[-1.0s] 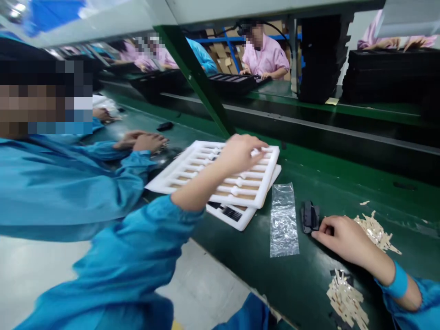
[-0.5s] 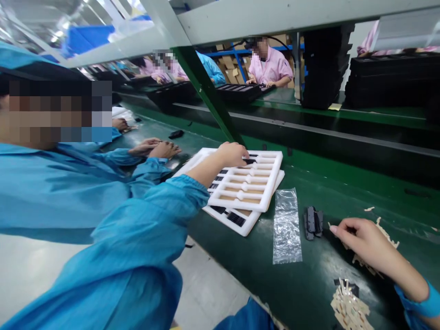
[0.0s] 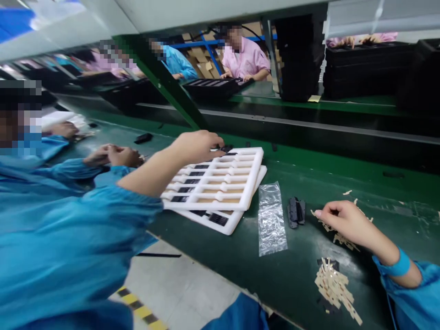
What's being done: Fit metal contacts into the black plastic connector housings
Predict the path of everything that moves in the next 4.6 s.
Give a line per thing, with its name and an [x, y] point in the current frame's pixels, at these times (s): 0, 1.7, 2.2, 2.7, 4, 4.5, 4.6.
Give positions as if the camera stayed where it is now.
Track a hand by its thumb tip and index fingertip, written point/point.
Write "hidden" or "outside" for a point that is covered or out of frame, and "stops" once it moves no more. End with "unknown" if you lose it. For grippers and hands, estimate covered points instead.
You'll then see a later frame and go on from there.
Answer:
small stack of black plastic housings: hidden [231, 156] [227, 150] [223, 144] [297, 228] stops
small flexible contact strip: hidden hidden hidden hidden [330, 269] [349, 249] [349, 244]
right hand: [315, 213]/[329, 226] [312, 225]/[312, 224] [313, 228]/[312, 220] [331, 207]/[332, 208] [333, 273]/[335, 267] [349, 252]/[356, 254] [351, 250]/[354, 251]

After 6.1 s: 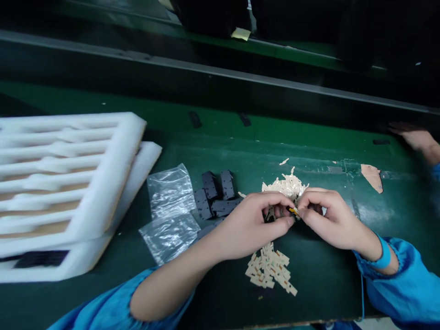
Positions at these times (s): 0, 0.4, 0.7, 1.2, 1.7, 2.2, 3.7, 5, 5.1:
small flexible contact strip: [293, 211] [291, 205] [292, 215] [291, 216] [288, 212] [281, 204] [288, 221] [289, 215] [290, 214]
left hand: [291, 216]/[298, 219] [284, 205]/[287, 212] [288, 216]/[293, 220] [287, 218]/[293, 221] [282, 213]/[289, 217] [274, 205]/[280, 211] [287, 216]/[281, 220] [297, 210]/[286, 227] [290, 212]/[280, 225]
right hand: [305, 210]/[304, 223] [300, 205]/[296, 208] [297, 212]/[292, 223] [299, 213]/[294, 223] [295, 210]/[288, 215] [301, 200]/[295, 206] [292, 219]/[290, 226] [286, 225]/[293, 225] [289, 224]/[295, 224]

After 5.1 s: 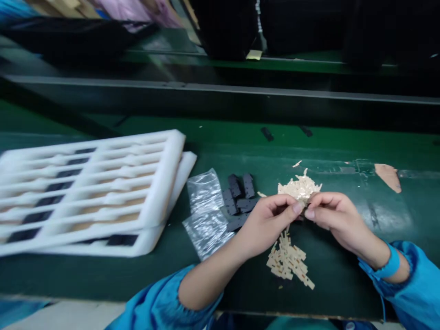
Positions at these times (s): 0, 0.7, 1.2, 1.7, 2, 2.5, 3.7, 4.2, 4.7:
small flexible contact strip: [304, 209] [295, 219] [301, 206] [299, 205] stops
black plastic connector housing: [238, 220] [235, 218] [294, 206] [293, 205] [294, 205] [295, 205] [295, 206] stops
left hand: [303, 207]/[295, 220] [240, 217]/[233, 223] [293, 219]/[295, 195] [289, 222]/[291, 197] [288, 222]/[290, 196] [288, 224]/[292, 196] [289, 225]/[293, 198] [289, 222]/[291, 197] [291, 222]/[294, 199]
right hand: [302, 217]/[308, 218] [294, 220]/[298, 222] [301, 205]/[301, 210] [299, 203]/[300, 208] [297, 204]/[299, 209] [298, 204]/[300, 209] [296, 208]/[301, 209] [294, 213]/[300, 208] [297, 205]/[300, 213]

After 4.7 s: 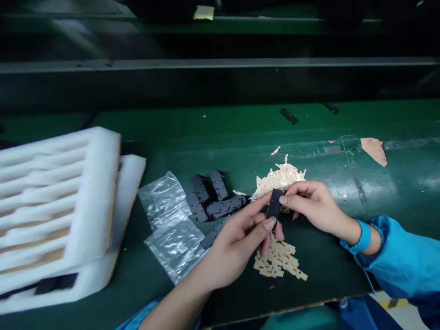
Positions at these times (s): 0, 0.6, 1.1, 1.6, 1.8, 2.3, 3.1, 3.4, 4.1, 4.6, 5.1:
black plastic connector housing: [274, 207] [270, 215] [273, 215] [274, 234] [274, 216] [268, 216] [280, 121] stops
small flexible contact strip: hidden hidden hidden hidden hidden hidden [283, 230] [288, 236] [282, 229] [277, 222] [281, 206]
left hand: [273, 220]/[277, 191] [265, 226]/[285, 195] [268, 227]/[291, 203] [271, 238]/[298, 227] [264, 220]/[283, 205] [261, 222]/[275, 199] [265, 258]/[279, 248] [268, 248]/[276, 233] [272, 249]/[259, 276] [270, 210]/[273, 223] [276, 202]/[288, 210]
right hand: [279, 199]/[284, 207] [283, 207]/[287, 207] [284, 201]/[293, 201] [285, 222]/[291, 212] [282, 219]/[282, 202] [273, 224]/[266, 209] [290, 228]/[290, 232] [291, 239]/[297, 241] [289, 231]/[291, 237] [280, 229]/[281, 231] [287, 203]/[283, 212]

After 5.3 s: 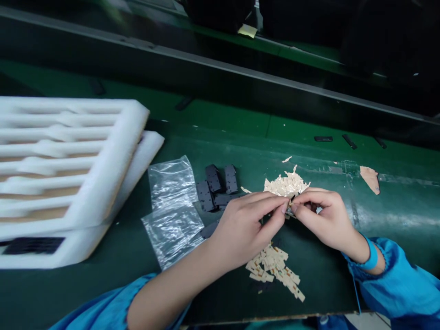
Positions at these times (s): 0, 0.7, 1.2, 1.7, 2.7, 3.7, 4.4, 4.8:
small flexible contact strip: [289, 207] [275, 198] [280, 202] [288, 211] [279, 203] [286, 206] [285, 208] [284, 212]
left hand: [284, 206]/[294, 210] [270, 195]/[275, 203] [270, 198]/[277, 204] [284, 212]/[285, 217] [274, 207]/[276, 211] [284, 216]/[286, 219] [287, 205]/[281, 214] [284, 205]/[279, 215]
right hand: [294, 206]/[290, 215] [277, 197]/[274, 199] [287, 208]/[283, 214] [297, 210]/[294, 219] [295, 199]/[296, 209] [287, 206]/[291, 205] [284, 213]/[288, 216] [284, 211]/[288, 214]

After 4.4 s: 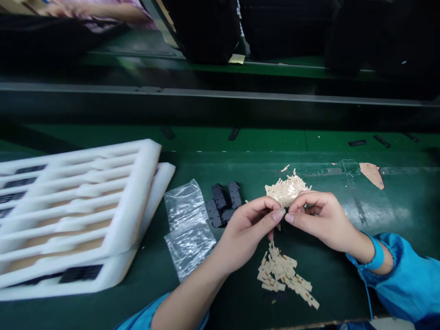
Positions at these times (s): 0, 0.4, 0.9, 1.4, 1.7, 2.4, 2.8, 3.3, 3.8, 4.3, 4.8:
small flexible contact strip: [285, 214] [284, 218] [284, 219] [286, 220] [290, 215] [285, 218] [285, 218] [286, 220] [287, 217] [286, 219] [294, 209]
black plastic connector housing: hidden hidden hidden hidden hidden [237, 207] [238, 211] [241, 206] [242, 199] [276, 217] [278, 217]
left hand: [286, 211]/[282, 221] [283, 212]/[281, 221] [283, 209]/[281, 219] [288, 216]/[279, 230] [272, 208]/[268, 216] [240, 209]/[237, 217] [245, 212]/[238, 216] [247, 207]/[240, 216] [247, 183]/[255, 195] [278, 202]/[283, 219] [279, 217]/[283, 236]
right hand: [283, 219]/[288, 222] [283, 217]/[289, 219] [283, 219]/[289, 221] [281, 225]/[286, 226] [287, 219]/[290, 220] [284, 219]/[287, 219] [284, 219]/[287, 220] [284, 220]/[286, 220] [285, 218]/[288, 217] [287, 218]/[291, 218] [290, 208]/[294, 213]

